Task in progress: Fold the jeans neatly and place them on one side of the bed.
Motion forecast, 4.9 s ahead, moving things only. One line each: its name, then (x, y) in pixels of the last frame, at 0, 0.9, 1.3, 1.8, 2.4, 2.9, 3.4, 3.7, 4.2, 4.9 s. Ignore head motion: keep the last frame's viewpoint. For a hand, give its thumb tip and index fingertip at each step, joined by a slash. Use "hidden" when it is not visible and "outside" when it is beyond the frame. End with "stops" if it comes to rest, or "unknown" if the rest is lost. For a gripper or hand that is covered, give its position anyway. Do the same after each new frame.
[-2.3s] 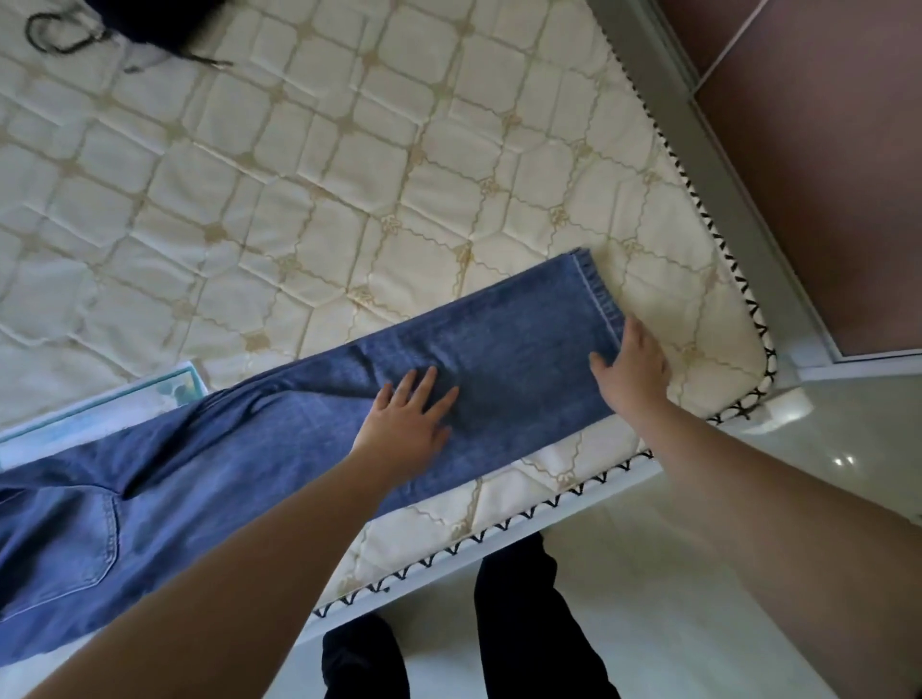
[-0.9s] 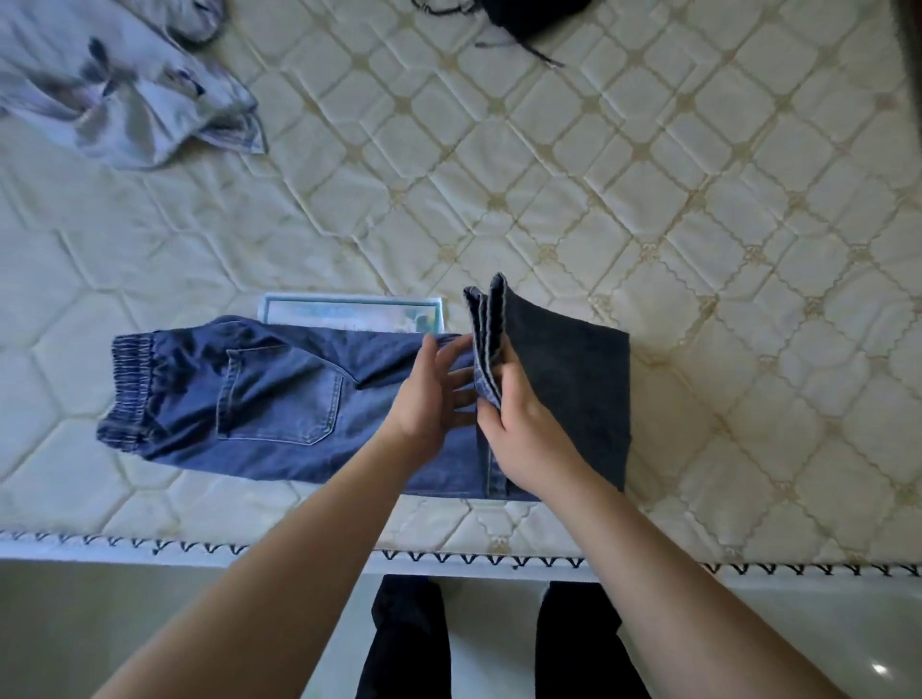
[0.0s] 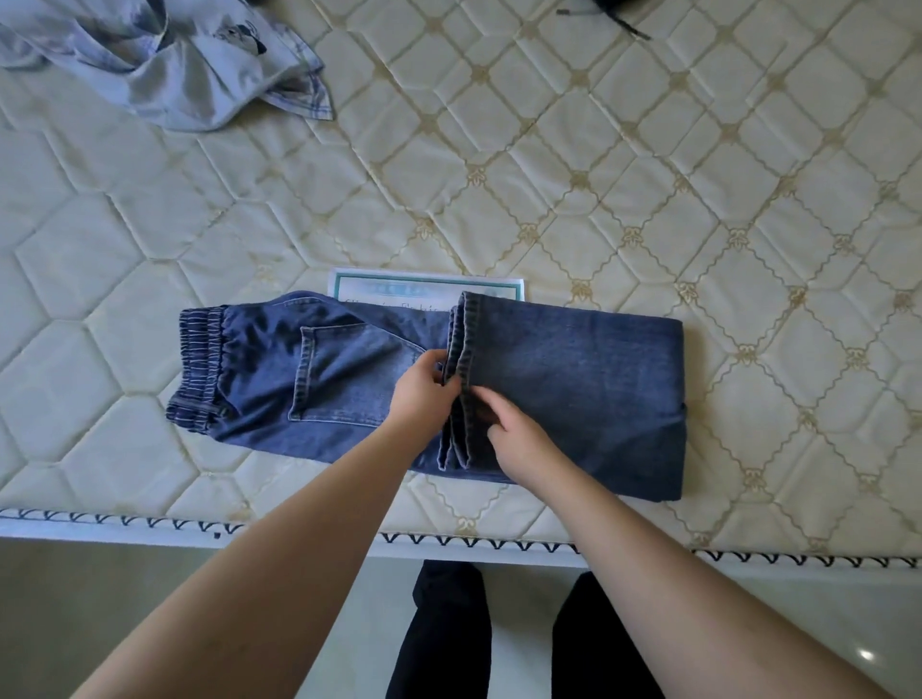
blue denim jeans: (432, 382) (444, 388) (433, 384) (436, 389) (452, 352) (562, 419) (553, 417) (560, 427) (459, 388) (442, 397)
left hand: (459, 375)/(454, 357) (447, 410)/(439, 393) (514, 367)/(521, 320) (504, 379)/(501, 330) (660, 334)/(635, 318) (675, 332)/(658, 327) (664, 340)/(650, 324) (667, 337)/(664, 313) (584, 422)/(577, 375) (377, 422)/(384, 383)
right hand: (495, 424)/(469, 382) (527, 427)/(534, 374) (550, 382)/(558, 338) (627, 393)/(654, 349) (666, 453)/(669, 486) (671, 469)/(674, 496) (659, 495)/(681, 507) (662, 506)/(676, 518) (633, 453)/(651, 408) (468, 383)/(462, 358)

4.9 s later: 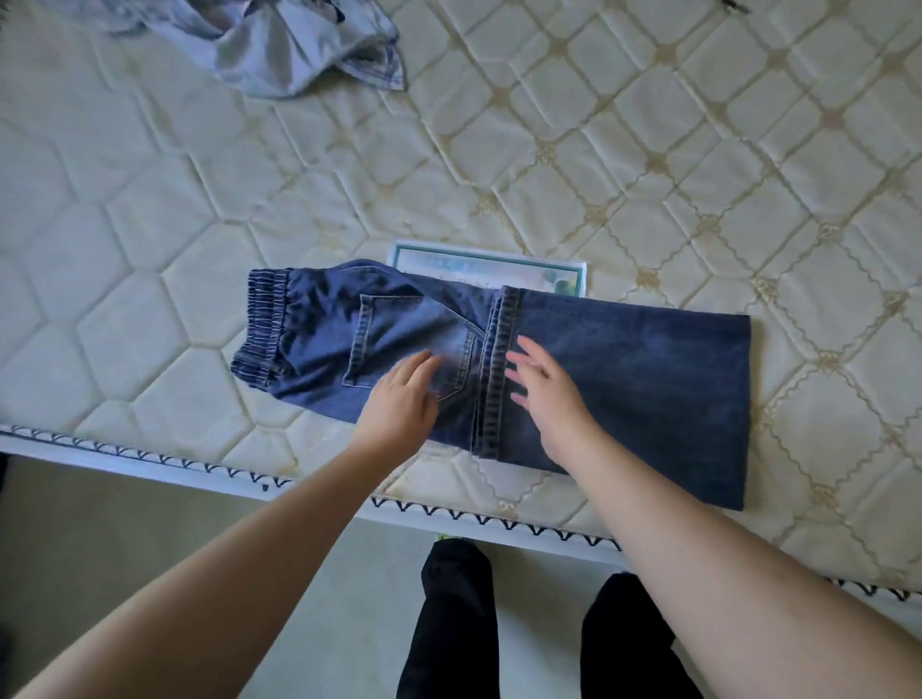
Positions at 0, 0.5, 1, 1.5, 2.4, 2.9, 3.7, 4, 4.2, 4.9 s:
blue denim jeans: (493, 375) (484, 371) (491, 370) (486, 372) (630, 371) (620, 368) (627, 396) (617, 396) (619, 396) (617, 388)
left hand: (426, 394)/(436, 356) (318, 351)/(313, 316) (285, 326)/(275, 346) (273, 322)/(261, 316) (592, 402)/(574, 350) (734, 404)/(704, 381) (637, 347)/(624, 318) (643, 320)/(607, 319) (635, 325)/(613, 312) (607, 411)/(608, 365)
right hand: (522, 363)/(516, 338) (498, 336)/(490, 327) (514, 334)/(500, 330) (533, 342)/(510, 341) (575, 317)/(527, 320) (772, 334)/(689, 346) (711, 398)/(710, 378) (705, 375)/(731, 362) (712, 378)/(764, 344) (660, 387)/(682, 345)

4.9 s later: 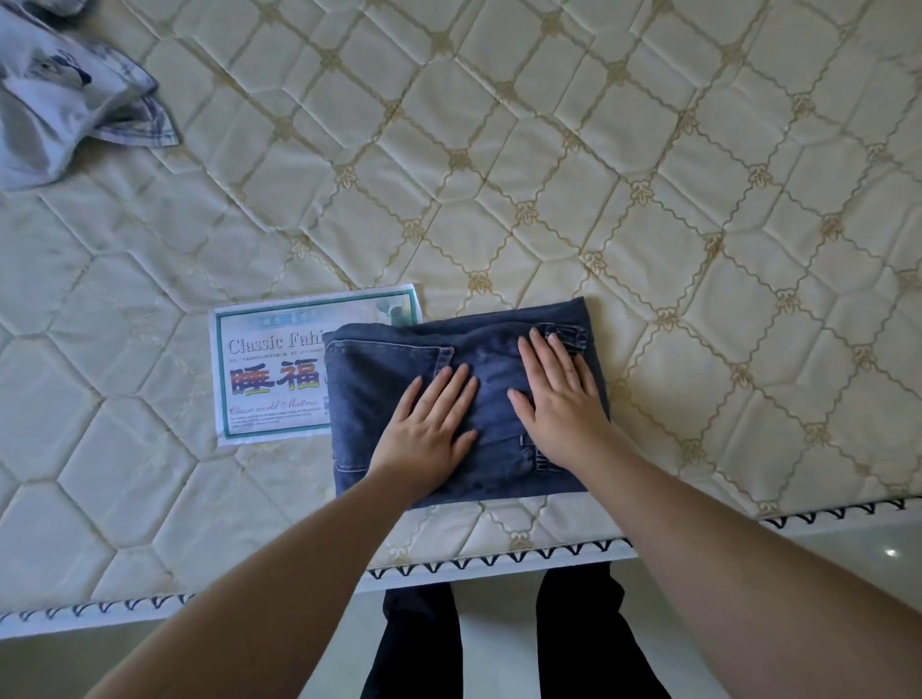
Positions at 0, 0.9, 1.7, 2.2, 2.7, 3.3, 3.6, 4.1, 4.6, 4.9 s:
blue denim jeans: (475, 404) (468, 409) (464, 413) (474, 428) outside hidden hidden hidden hidden hidden
left hand: (470, 430)/(464, 381) (434, 451)/(432, 405) (370, 424)/(355, 405) (379, 442)/(346, 416) outside/(212, 539) unknown
right hand: (514, 391)/(527, 341) (513, 423)/(533, 369) (530, 415)/(579, 389) (551, 428)/(604, 384) outside/(831, 624) unknown

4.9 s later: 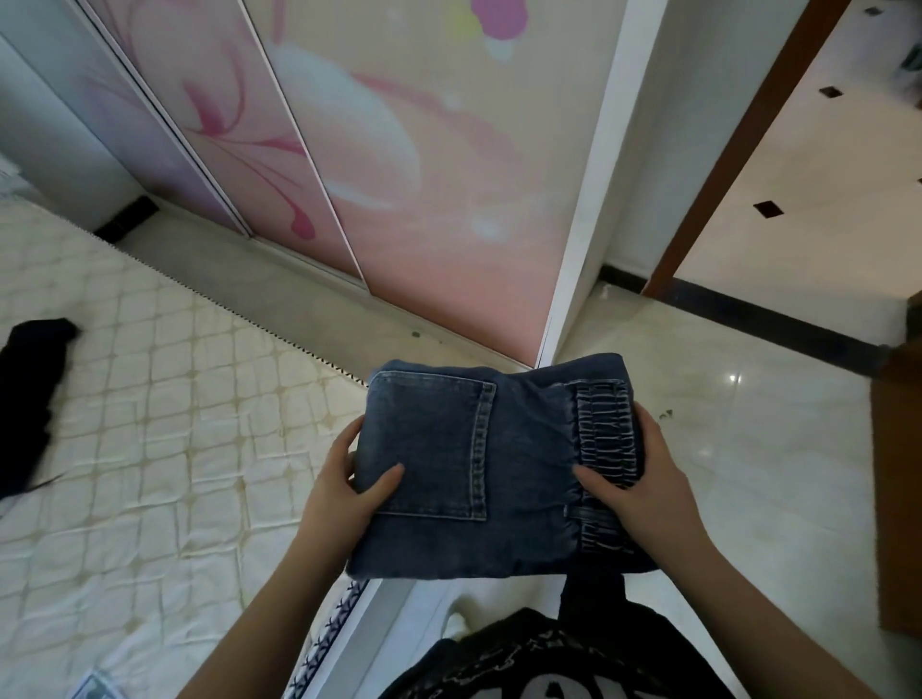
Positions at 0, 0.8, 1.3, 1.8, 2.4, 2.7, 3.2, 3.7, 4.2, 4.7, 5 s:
blue denim jeans: (498, 468) (495, 351) (373, 354) (288, 358) (203, 303) (184, 300) (197, 346) (218, 370) stops
left hand: (403, 465)/(370, 415) (429, 398)/(370, 382) (316, 420)/(255, 410) (232, 435)/(168, 418) (140, 356)/(87, 352) (137, 341)/(91, 336) (152, 384)/(121, 380) (178, 410)/(147, 410) (198, 385)/(169, 378) (189, 406)/(170, 409) (230, 395)/(212, 397)
right hand: (573, 469)/(625, 398) (539, 321)/(531, 260) (412, 309)/(397, 253) (325, 313)/(313, 261) (238, 264)/(226, 232) (216, 269)/(213, 243) (225, 318)/(228, 298) (244, 342)/(247, 321) (198, 368)/(181, 357) (228, 353)/(215, 335) (250, 370)/(237, 353)

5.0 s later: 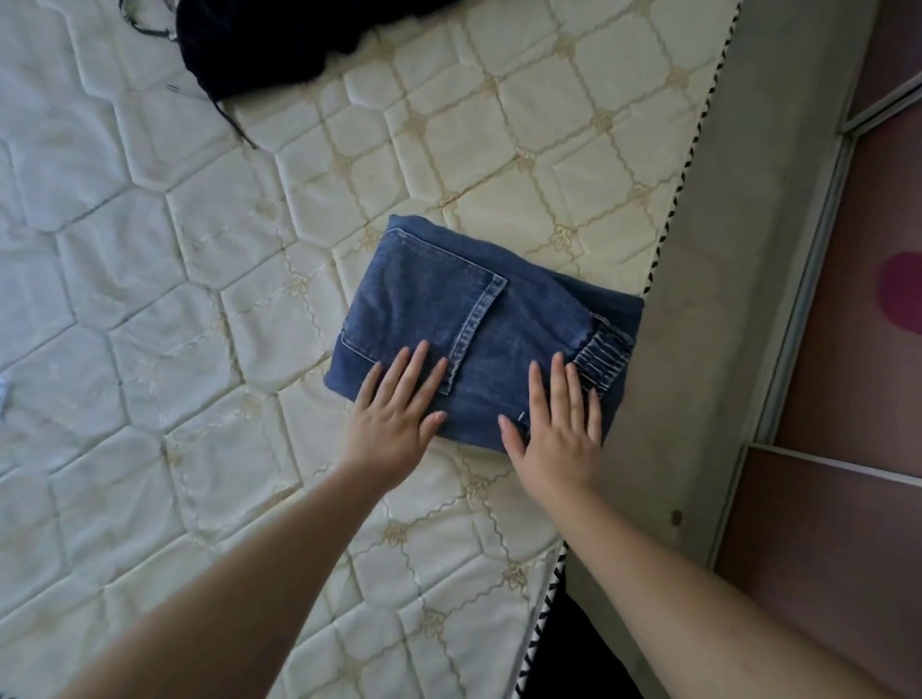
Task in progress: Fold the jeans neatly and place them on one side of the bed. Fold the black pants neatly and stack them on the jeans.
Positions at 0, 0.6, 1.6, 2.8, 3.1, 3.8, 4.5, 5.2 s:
left hand: (441, 409)/(436, 361) (410, 460)/(400, 408) unknown

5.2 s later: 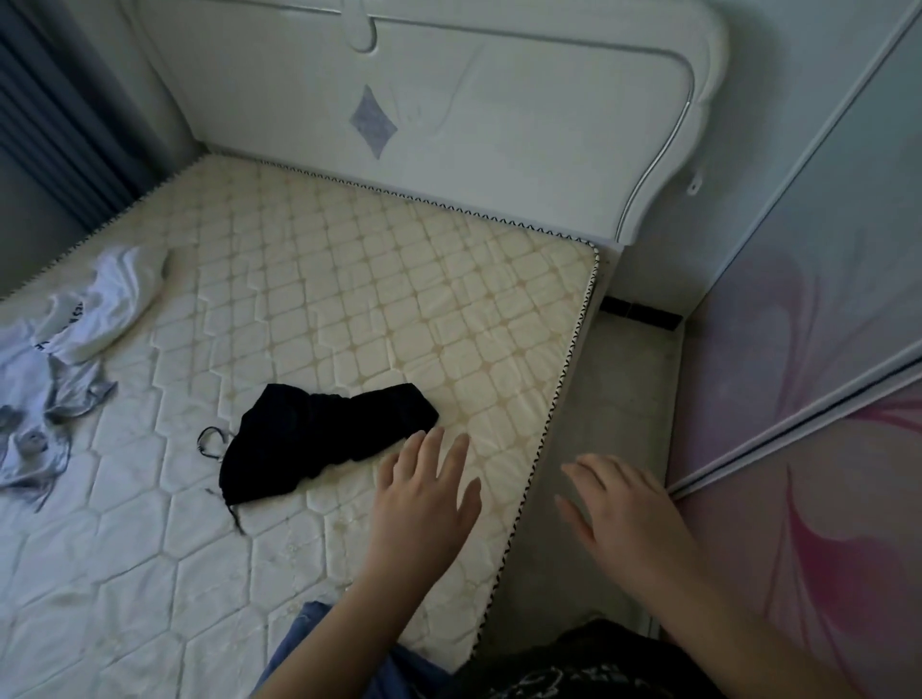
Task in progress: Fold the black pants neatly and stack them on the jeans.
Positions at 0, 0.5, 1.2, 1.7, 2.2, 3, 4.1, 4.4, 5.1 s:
black drawstring pants: (320, 432) (320, 432) (320, 432) (320, 432) (320, 432) (377, 416) (405, 415) stops
left hand: (470, 480)/(453, 447) (463, 386)/(430, 370) (365, 433)/(326, 419) (336, 407)/(306, 396) (350, 436)/(326, 421) (337, 431)/(306, 451) (408, 438)/(400, 436) (392, 463)/(368, 464) (390, 424)/(390, 436)
right hand: (566, 497)/(573, 478) (516, 360)/(514, 358) (400, 365)/(381, 345) (365, 367)/(345, 351) (351, 427)/(323, 406) (410, 408)/(401, 411) (401, 403)/(411, 391) (410, 398)/(410, 395) (418, 442)/(396, 441)

